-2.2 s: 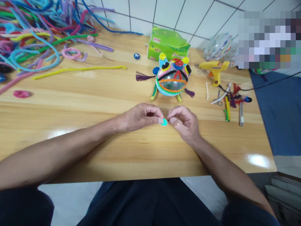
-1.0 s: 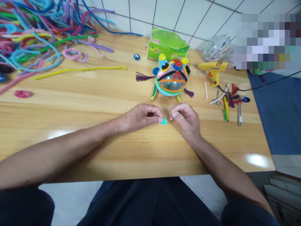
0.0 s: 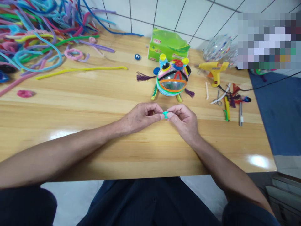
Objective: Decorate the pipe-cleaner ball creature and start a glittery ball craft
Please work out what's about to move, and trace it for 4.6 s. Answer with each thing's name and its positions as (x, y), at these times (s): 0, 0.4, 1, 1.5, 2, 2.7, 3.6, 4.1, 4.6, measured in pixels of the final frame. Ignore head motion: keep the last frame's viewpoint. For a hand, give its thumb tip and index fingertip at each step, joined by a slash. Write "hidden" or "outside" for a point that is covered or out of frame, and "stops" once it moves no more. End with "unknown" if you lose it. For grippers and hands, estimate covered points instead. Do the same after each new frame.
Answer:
small teal pipe-cleaner coil: (166, 115) (164, 114) (159, 109) (166, 113) (168, 111) (168, 112) (166, 111) (165, 112) (165, 113)
left hand: (167, 117)/(161, 118) (165, 115)/(160, 116) (164, 103)/(155, 107) (166, 109)/(162, 111) (170, 117)/(160, 112) (165, 114)/(162, 114) (168, 115)/(161, 113) (168, 117)/(156, 116) (163, 116)/(158, 117)

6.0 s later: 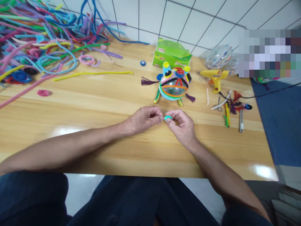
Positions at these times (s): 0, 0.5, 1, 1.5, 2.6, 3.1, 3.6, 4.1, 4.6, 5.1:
small teal pipe-cleaner coil: (168, 118) (181, 111) (218, 98) (237, 102) (164, 122) (165, 120) (164, 119) (165, 120) (168, 117) (161, 121)
left hand: (162, 119)/(160, 120) (157, 109)/(153, 113) (161, 113)/(158, 114) (167, 111)/(157, 116) (162, 114)/(159, 115) (161, 114)/(160, 117) (160, 116)/(161, 119) (162, 119)/(163, 119) (159, 114)/(159, 117) (162, 109)/(159, 112)
right hand: (166, 118)/(165, 116) (178, 111)/(180, 109) (215, 95)/(221, 96) (226, 100)/(235, 97) (165, 123)/(163, 124) (165, 122)/(163, 121) (167, 119)/(165, 121) (167, 119)/(166, 121) (169, 116)/(168, 119) (162, 122)/(162, 123)

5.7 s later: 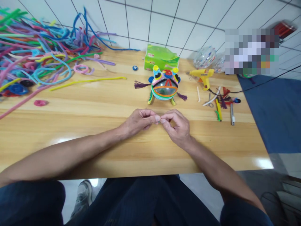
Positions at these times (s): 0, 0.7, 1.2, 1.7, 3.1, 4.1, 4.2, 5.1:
yellow hot glue gun: (203, 75) (203, 75) (203, 74) hidden (183, 113) (185, 112) (186, 112) (183, 112)
left hand: (164, 119)/(156, 123) (157, 117)/(154, 116) (158, 117)/(155, 119) (157, 120)/(158, 122) (155, 123)/(156, 123) (156, 130)/(157, 126) (156, 133)/(158, 126) (154, 135)/(158, 127)
right hand: (161, 119)/(160, 121) (188, 100)/(186, 99) (199, 83)/(202, 80) unknown

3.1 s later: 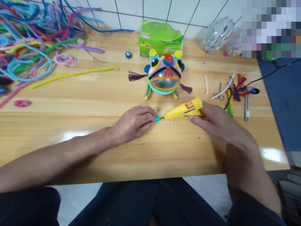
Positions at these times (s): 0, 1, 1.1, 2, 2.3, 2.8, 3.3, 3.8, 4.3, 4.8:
left hand: (153, 122)/(154, 122) (154, 131)/(156, 125) (155, 134)/(157, 125) (152, 135)/(157, 125) stops
right hand: (188, 116)/(192, 117) (182, 114)/(185, 108) (182, 114)/(187, 108) (181, 113)/(187, 108) (183, 115)/(187, 110) (180, 116)/(183, 110) (181, 116)/(183, 109) (181, 115)/(184, 108) (185, 115)/(184, 108) (185, 115)/(185, 109)

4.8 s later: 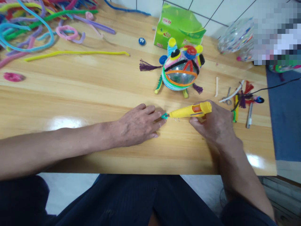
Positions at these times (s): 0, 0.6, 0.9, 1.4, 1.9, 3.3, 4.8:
yellow hot glue gun: (194, 110) (193, 110) (194, 110) (194, 110) (193, 110) (228, 67) (235, 66)
left hand: (157, 132)/(163, 122) (157, 132)/(162, 122) (157, 132)/(162, 122) (157, 132)/(162, 122) (157, 133)/(162, 121) (158, 132)/(163, 121) (158, 116)/(158, 112)
right hand: (193, 114)/(194, 108) (192, 114)/(193, 109) (193, 114)/(193, 109) (194, 115)/(193, 109) (192, 114)/(193, 109) (221, 75)/(225, 73) (167, 118)/(163, 113)

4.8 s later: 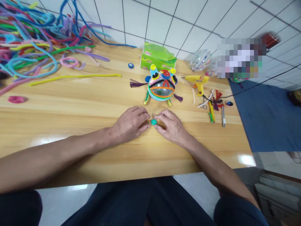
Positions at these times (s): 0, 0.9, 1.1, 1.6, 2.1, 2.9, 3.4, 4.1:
left hand: (148, 123)/(148, 120) (151, 124)/(149, 123) (151, 123)/(149, 123) (151, 123)/(149, 123) (150, 120)/(147, 122) (153, 124)/(152, 128) (156, 123)/(152, 127) (156, 122)/(150, 124)
right hand: (157, 124)/(152, 120) (157, 126)/(155, 122) (156, 125)/(155, 122) (156, 124)/(155, 122) (156, 126)/(155, 122) (158, 128)/(156, 123) (158, 127)/(156, 121) (173, 94)/(179, 82)

